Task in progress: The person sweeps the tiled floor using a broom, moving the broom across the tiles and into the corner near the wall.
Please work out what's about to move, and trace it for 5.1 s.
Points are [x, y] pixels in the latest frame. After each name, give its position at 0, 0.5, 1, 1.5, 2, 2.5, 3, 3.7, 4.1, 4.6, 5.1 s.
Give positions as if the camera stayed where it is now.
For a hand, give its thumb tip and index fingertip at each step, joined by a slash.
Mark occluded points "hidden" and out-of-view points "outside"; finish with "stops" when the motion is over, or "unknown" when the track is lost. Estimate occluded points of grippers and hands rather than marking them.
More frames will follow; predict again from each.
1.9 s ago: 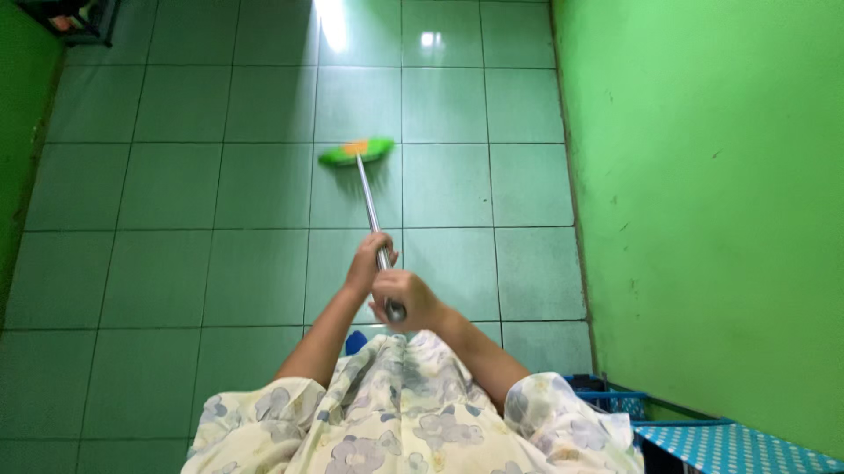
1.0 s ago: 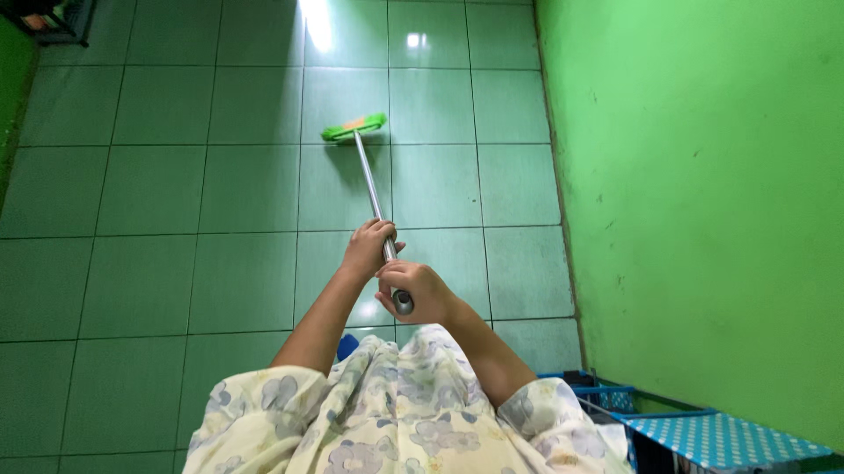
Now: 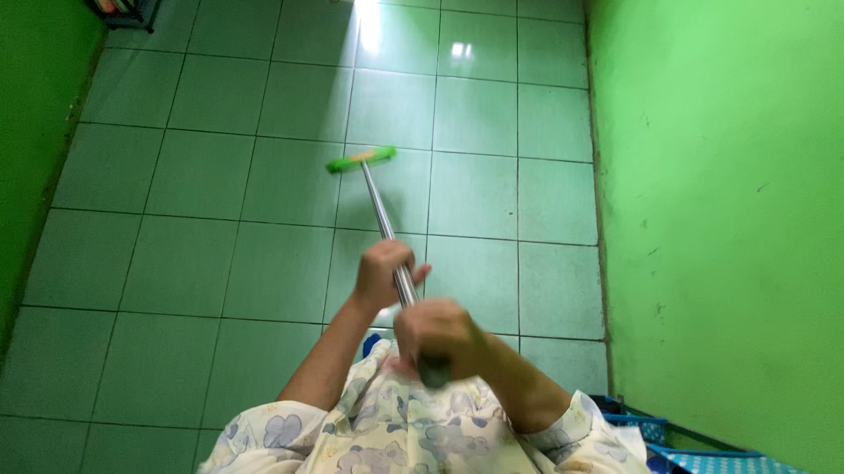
green and orange broom with metal handle: [378, 211] [357, 209] [367, 242] [357, 193] [371, 194] [399, 260] [394, 182] [429, 224] [488, 211] [505, 218] [527, 225]
left hand: [425, 267]/[404, 270] [382, 262]/[372, 259] [401, 280]/[385, 287] [396, 279]/[374, 275] [391, 265]/[379, 259] [436, 311]/[415, 312] [414, 254]/[409, 243] [445, 281]/[435, 284] [527, 281]/[506, 274] [516, 270]/[514, 269] [552, 280]/[535, 283]
right hand: [392, 362]/[422, 358] [338, 314]/[357, 319] [349, 342]/[368, 352] [345, 323]/[359, 328] [352, 288]/[368, 292] [404, 400]/[409, 377] [398, 282]/[399, 282] [417, 316]/[434, 327] [550, 355]/[572, 366] [545, 298]/[554, 311] [597, 359]/[631, 358]

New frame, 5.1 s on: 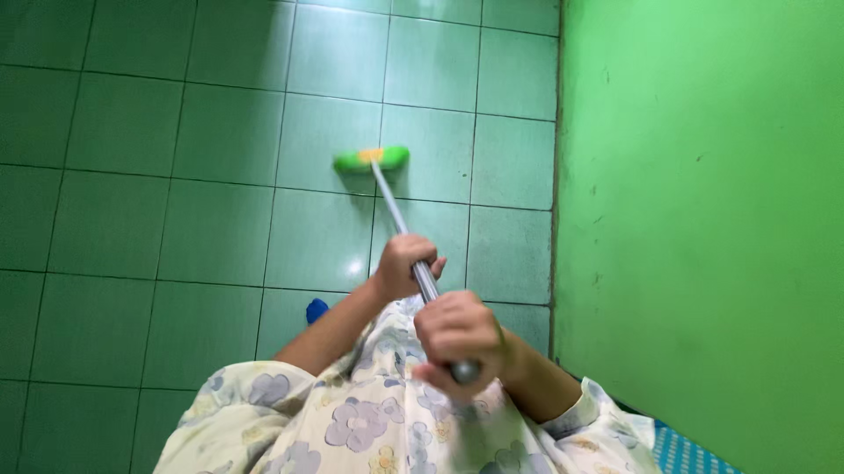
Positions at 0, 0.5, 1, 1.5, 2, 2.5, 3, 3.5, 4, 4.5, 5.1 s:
green and orange broom with metal handle: [392, 207] [361, 149] [357, 202] [257, 83] [219, 77] [172, 90] [174, 33] [224, 88] [168, 62] [206, 67] [187, 96]
left hand: [438, 263]/[420, 266] [396, 217]/[385, 213] [406, 248]/[390, 254] [327, 164]/[311, 167] [263, 144]/[262, 143] [247, 164]/[224, 166] [224, 134]/[208, 126] [272, 167]/[260, 165] [258, 162]/[241, 167] [257, 140]/[241, 143] [275, 184]/[251, 182]
right hand: [419, 364]/[457, 364] [372, 282]/[390, 288] [389, 318]/[412, 321] [266, 215]/[283, 222] [196, 178]/[206, 181] [116, 175]/[138, 183] [142, 168]/[149, 167] [171, 169]/[182, 183] [88, 187]/[134, 192] [152, 153]/[170, 162] [100, 168]/[116, 170]

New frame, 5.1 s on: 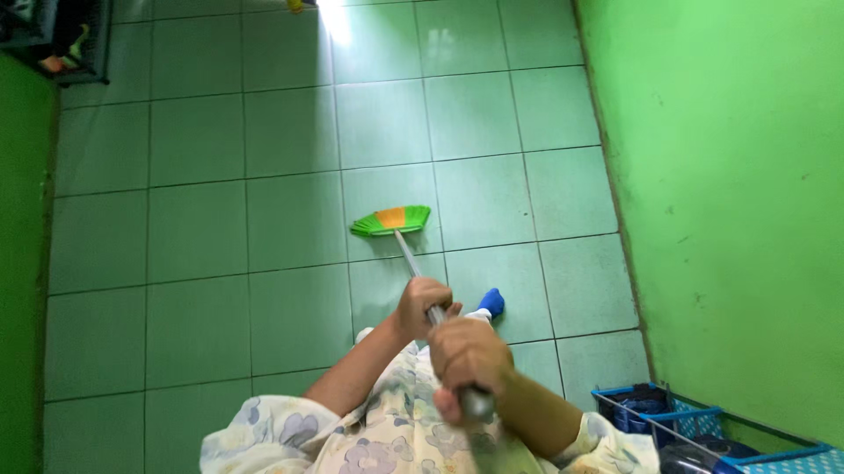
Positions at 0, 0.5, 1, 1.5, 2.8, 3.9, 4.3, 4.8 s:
green and orange broom with metal handle: [410, 258] [405, 154] [546, 200] [515, 120] [609, 58] outside outside outside
left hand: [464, 306]/[440, 310] [428, 221]/[423, 211] [560, 266]/[544, 265] [532, 189]/[530, 180] [623, 134]/[603, 140] [639, 33]/[630, 37] outside outside
right hand: [439, 384]/[456, 383] [425, 268]/[442, 270] [636, 279]/[669, 288] [588, 226]/[601, 231] [751, 83]/[776, 83] outside outside outside

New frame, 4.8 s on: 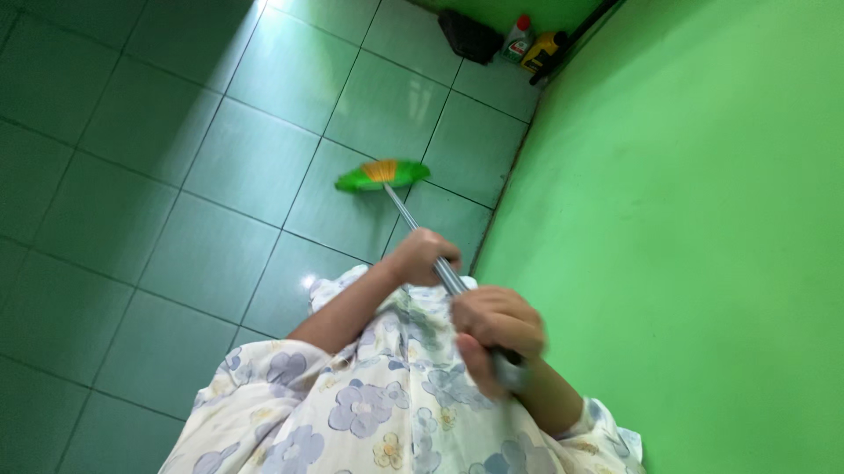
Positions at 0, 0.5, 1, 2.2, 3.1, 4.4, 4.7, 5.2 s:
green and orange broom with metal handle: [405, 213] [387, 121] [443, 161] outside outside [364, 132] [349, 158] [211, 144]
left hand: [452, 269]/[447, 266] [440, 194]/[423, 184] [478, 221]/[464, 224] [474, 10]/[467, 26] [431, 33]/[425, 40] [420, 176]/[406, 186] [399, 198]/[391, 204] [295, 217]/[279, 224]
right hand: [456, 333]/[487, 351] [435, 253]/[460, 261] [491, 277]/[517, 288] outside [431, 3]/[448, 7] [406, 238]/[442, 238] [373, 260]/[399, 261] [184, 312]/[221, 313]

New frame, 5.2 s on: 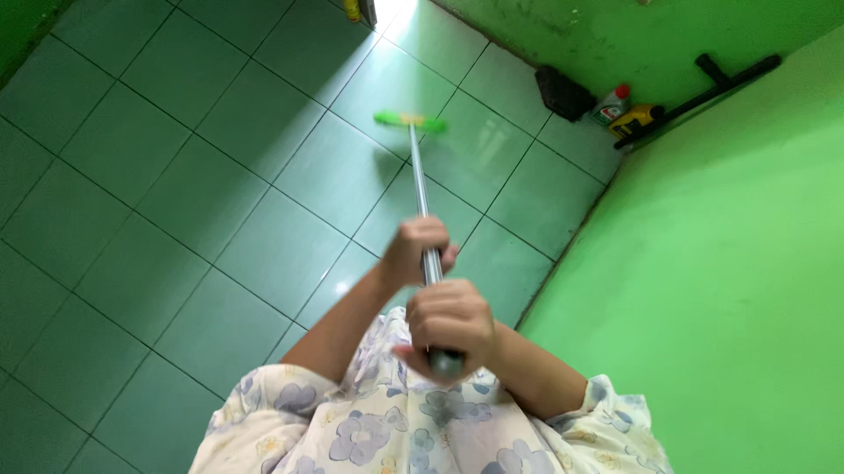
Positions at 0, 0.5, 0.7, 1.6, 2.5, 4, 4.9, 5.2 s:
green and orange broom with metal handle: [419, 179] [353, 141] [315, 150] [233, 58] [43, 34] [139, 126] [58, 254] outside
left hand: [448, 250]/[433, 253] [363, 230]/[356, 214] [348, 239]/[332, 228] [255, 164]/[235, 158] [133, 153]/[114, 150] [173, 193]/[174, 182] [104, 320]/[94, 310] [20, 453]/[7, 436]
right hand: [402, 330]/[432, 338] [309, 258]/[314, 258] [264, 292]/[277, 298] [110, 211]/[124, 206] outside [10, 197]/[15, 211] outside outside

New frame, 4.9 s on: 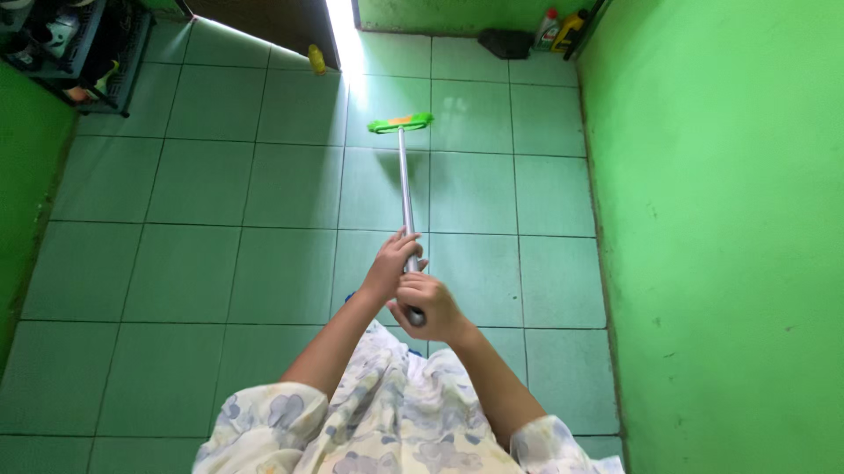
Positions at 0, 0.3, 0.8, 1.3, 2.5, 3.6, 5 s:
green and orange broom with metal handle: [405, 187] [426, 267] [394, 230] [374, 400] [392, 367] [568, 435] outside
left hand: [422, 262]/[416, 252] [484, 336]/[461, 337] [403, 302]/[400, 288] [415, 421]/[394, 419] [399, 429]/[400, 416] [590, 463]/[590, 447] outside
right hand: [390, 302]/[408, 307] [466, 446]/[503, 434] [373, 364]/[394, 366] outside outside outside outside

